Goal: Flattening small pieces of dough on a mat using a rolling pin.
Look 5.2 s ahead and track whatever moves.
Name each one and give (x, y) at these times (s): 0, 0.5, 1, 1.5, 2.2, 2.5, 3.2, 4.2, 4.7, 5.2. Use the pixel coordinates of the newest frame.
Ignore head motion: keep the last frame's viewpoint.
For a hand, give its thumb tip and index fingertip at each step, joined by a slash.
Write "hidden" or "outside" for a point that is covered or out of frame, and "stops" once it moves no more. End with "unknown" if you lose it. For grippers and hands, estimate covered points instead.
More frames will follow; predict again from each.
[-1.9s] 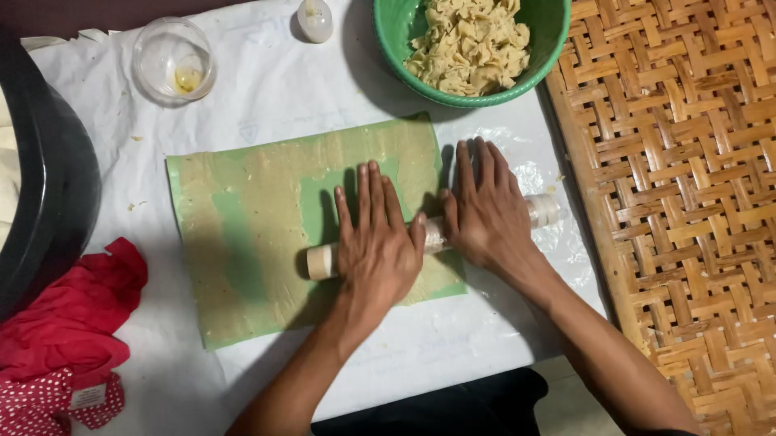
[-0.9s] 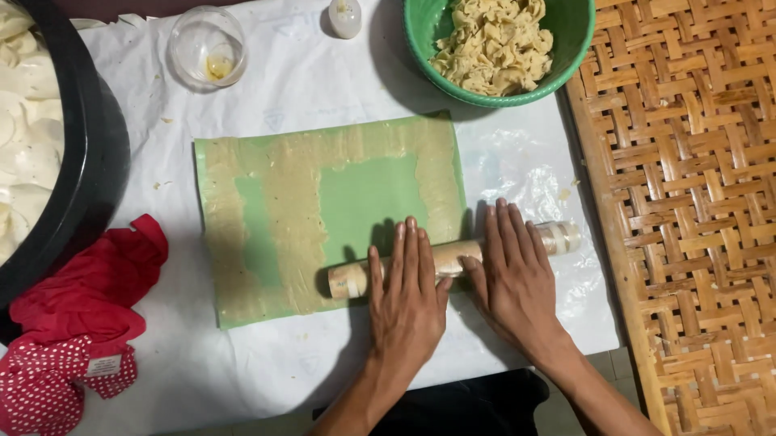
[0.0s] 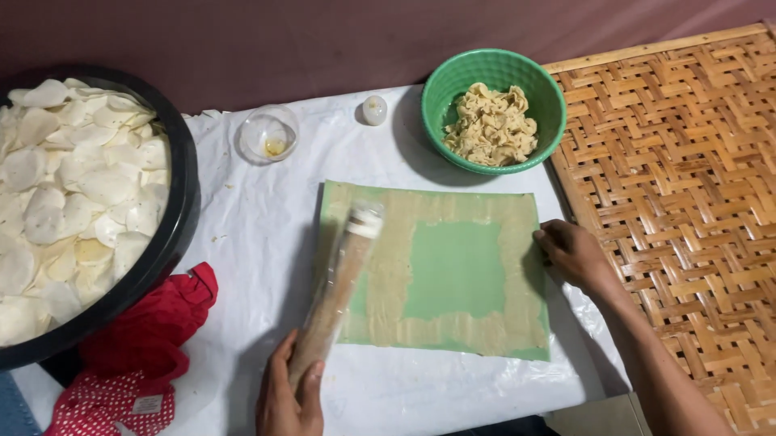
plastic-wrapped wooden rolling pin: (325, 317) (309, 286) (313, 278) (315, 276) (329, 277) (339, 283) (353, 298) (338, 272) (380, 237) (384, 237)
green mat coated with thin dough: (430, 266) (481, 258) stops
small piece of dough: hidden hidden hidden hidden (518, 108) (518, 114) hidden (387, 241) (400, 255) hidden
left hand: (315, 373)/(294, 338) (316, 315)/(288, 298) (323, 302)/(293, 284) (323, 300)/(294, 283) (324, 298)/(314, 292) (336, 299)/(329, 299) (381, 340)/(368, 324) (355, 301)/(322, 314) (376, 253)/(377, 218) (373, 223)/(362, 217)
right hand: (540, 236)/(540, 237) (500, 118)/(504, 98) (511, 100)/(509, 95) (519, 119)/(519, 101) (521, 113)/(514, 102) (510, 118)/(515, 114) (503, 132)/(508, 140) (389, 264)/(386, 244) (415, 280)/(408, 262) (392, 195)/(408, 192)

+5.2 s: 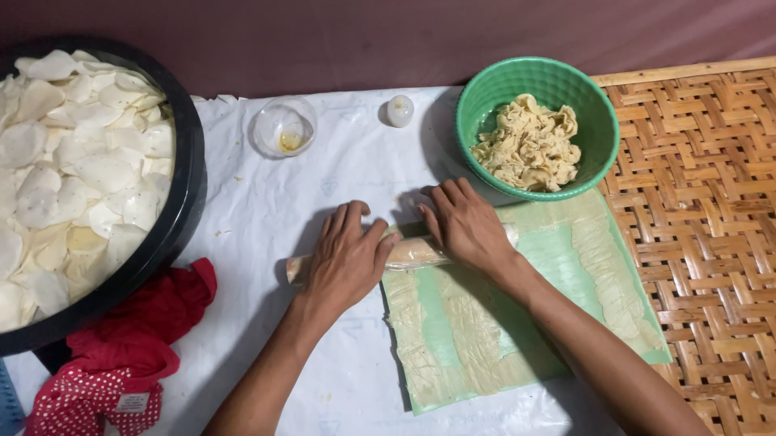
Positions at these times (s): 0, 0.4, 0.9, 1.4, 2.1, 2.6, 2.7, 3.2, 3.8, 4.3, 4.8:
plastic-wrapped wooden rolling pin: (404, 253) (412, 279) (412, 281) (417, 277) (418, 265) (418, 263) (422, 276) (439, 290) (429, 271) stops
left hand: (393, 238)/(381, 228) (405, 285)/(386, 247) (407, 287)/(379, 249) (406, 280)/(382, 244) (406, 263)/(383, 228) (395, 231)/(362, 199) (400, 257)/(371, 220) (430, 301)/(404, 266) (411, 254)/(381, 216) (408, 251)/(379, 213) (407, 249)/(375, 211)
right hand: (418, 208)/(435, 205) (445, 257)/(436, 210) (434, 258)/(437, 212) (440, 258)/(435, 212) (436, 238)/(435, 195) (414, 215)/(427, 172) (422, 243)/(427, 193) (456, 273)/(451, 228) (531, 160)/(537, 147) (545, 156)/(552, 147) (585, 184)/(604, 183)

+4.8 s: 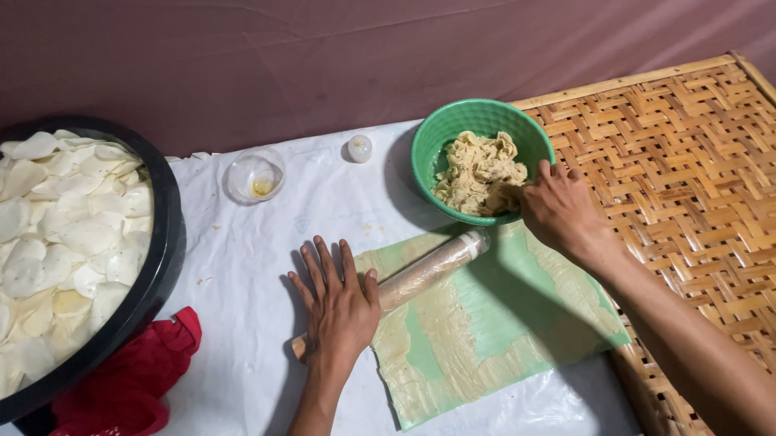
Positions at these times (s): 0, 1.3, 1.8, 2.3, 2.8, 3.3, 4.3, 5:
plastic-wrapped wooden rolling pin: (393, 293) (391, 289) (393, 298) (394, 309) (402, 318) (396, 299) stops
small piece of dough: hidden hidden hidden hidden hidden hidden (499, 190) (405, 332)
left hand: (373, 276)/(340, 245) (364, 265)/(335, 236) (377, 283)/(353, 250) (382, 302)/(361, 262) (398, 324)/(375, 287) (385, 271)/(362, 238) stops
right hand: (526, 199)/(543, 197) (413, 327)/(412, 308) (432, 342)/(417, 307) (410, 269)/(401, 234) (421, 305)/(418, 260) (482, 204)/(484, 182) (499, 195)/(503, 197) (425, 367)/(412, 338)

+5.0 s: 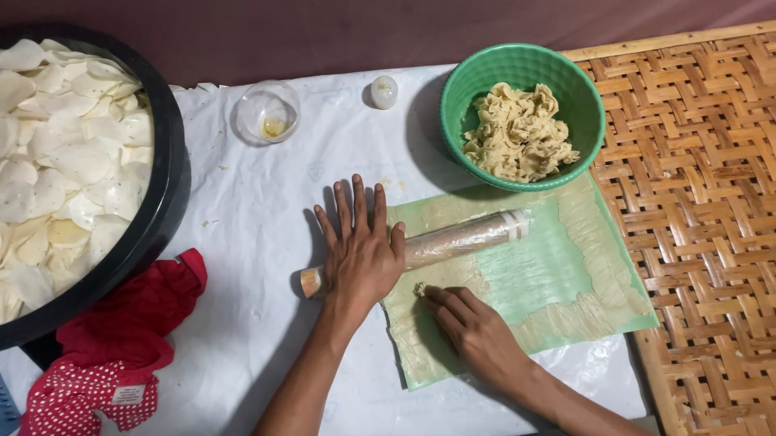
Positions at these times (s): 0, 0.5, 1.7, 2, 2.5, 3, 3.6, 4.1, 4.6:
plastic-wrapped wooden rolling pin: (415, 253) (423, 272) (431, 288) (434, 308) (443, 316) (453, 347) (443, 325) (437, 317) (430, 305)
left hand: (401, 228)/(376, 189) (413, 264)/(388, 221) (397, 254)/(364, 223) (409, 308)/(379, 264) (430, 324)/(393, 283) (428, 392)/(431, 339) (447, 340)/(408, 305) (429, 311)/(393, 274) (416, 289)/(385, 249)
right hand: (438, 326)/(426, 297) (440, 331)/(429, 300) (429, 256)/(443, 206) (445, 284)/(453, 231) (451, 310)/(458, 258) (474, 350)/(474, 298) (452, 305)/(449, 254) (439, 286)/(436, 240) (434, 276)/(441, 224)

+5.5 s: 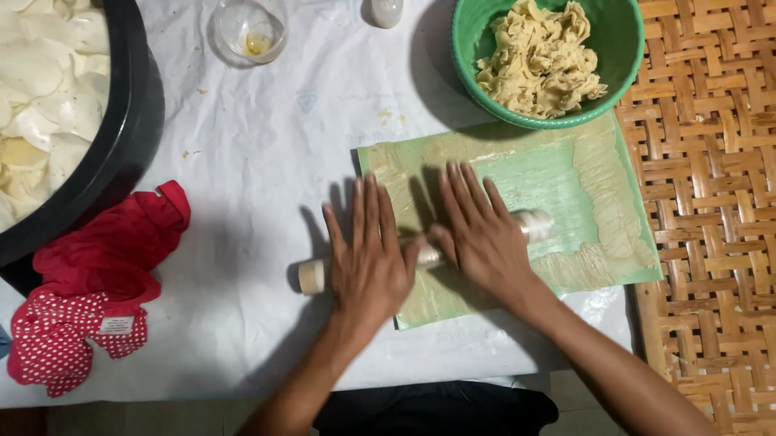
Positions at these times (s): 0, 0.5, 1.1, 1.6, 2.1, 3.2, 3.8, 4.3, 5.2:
plastic-wrapped wooden rolling pin: (424, 252) (433, 288) (363, 231) (361, 210) (358, 210) (360, 212) (342, 200) (408, 175) (423, 186)
green mat coated with thin dough: (508, 217) (508, 217) (443, 234) (450, 240) stops
small piece of dough: hidden hidden hidden hidden (493, 199) (462, 214) (475, 208) stops
left hand: (423, 236)/(381, 190) (435, 314)/(406, 262) (369, 253)/(348, 214) (365, 231)/(344, 200) (363, 229)/(341, 200) (364, 231)/(344, 201) (344, 228)/(319, 194) (394, 201)/(390, 164) (421, 161)/(403, 121)
right hand: (432, 229)/(445, 173) (601, 237)/(594, 201) (589, 244)/(591, 243) (604, 86)/(606, 102) (472, 204)/(466, 187) (437, 208)/(438, 189) (529, 106)/(496, 110) (552, 168)/(543, 148) (457, 164)/(469, 119)

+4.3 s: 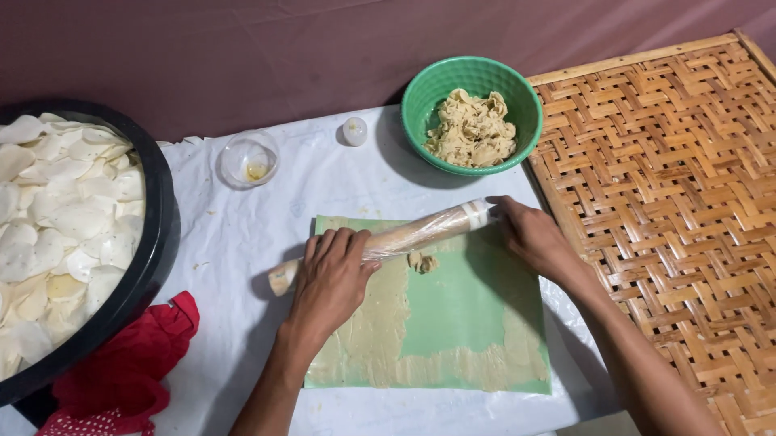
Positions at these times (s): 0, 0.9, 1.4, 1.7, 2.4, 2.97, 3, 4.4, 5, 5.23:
plastic-wrapped wooden rolling pin: (383, 245) (397, 252) (404, 271) (404, 280) (417, 288) (400, 258) (401, 259) (412, 256) (421, 269) (424, 279)
small piece of dough: (422, 262) (422, 262) (422, 262) (422, 262) (422, 262) (453, 264) (455, 264) (432, 269) hidden hidden
left hand: (374, 268)/(366, 238) (393, 232)/(374, 202) (406, 270)/(386, 239) (395, 246)/(365, 213) (410, 272)/(384, 243) (409, 277)/(401, 241) (409, 283)/(401, 242) (421, 255)/(411, 246) (417, 258)/(396, 232) (430, 274)/(404, 243)
right hand: (502, 222)/(492, 208) (422, 230)/(426, 193) (424, 220)/(426, 193) (419, 233)/(425, 200) (441, 292)/(437, 251) (459, 286)/(460, 270) (458, 285)/(459, 269) (435, 219)/(439, 214) (437, 250)/(437, 211) (447, 267)/(447, 224)

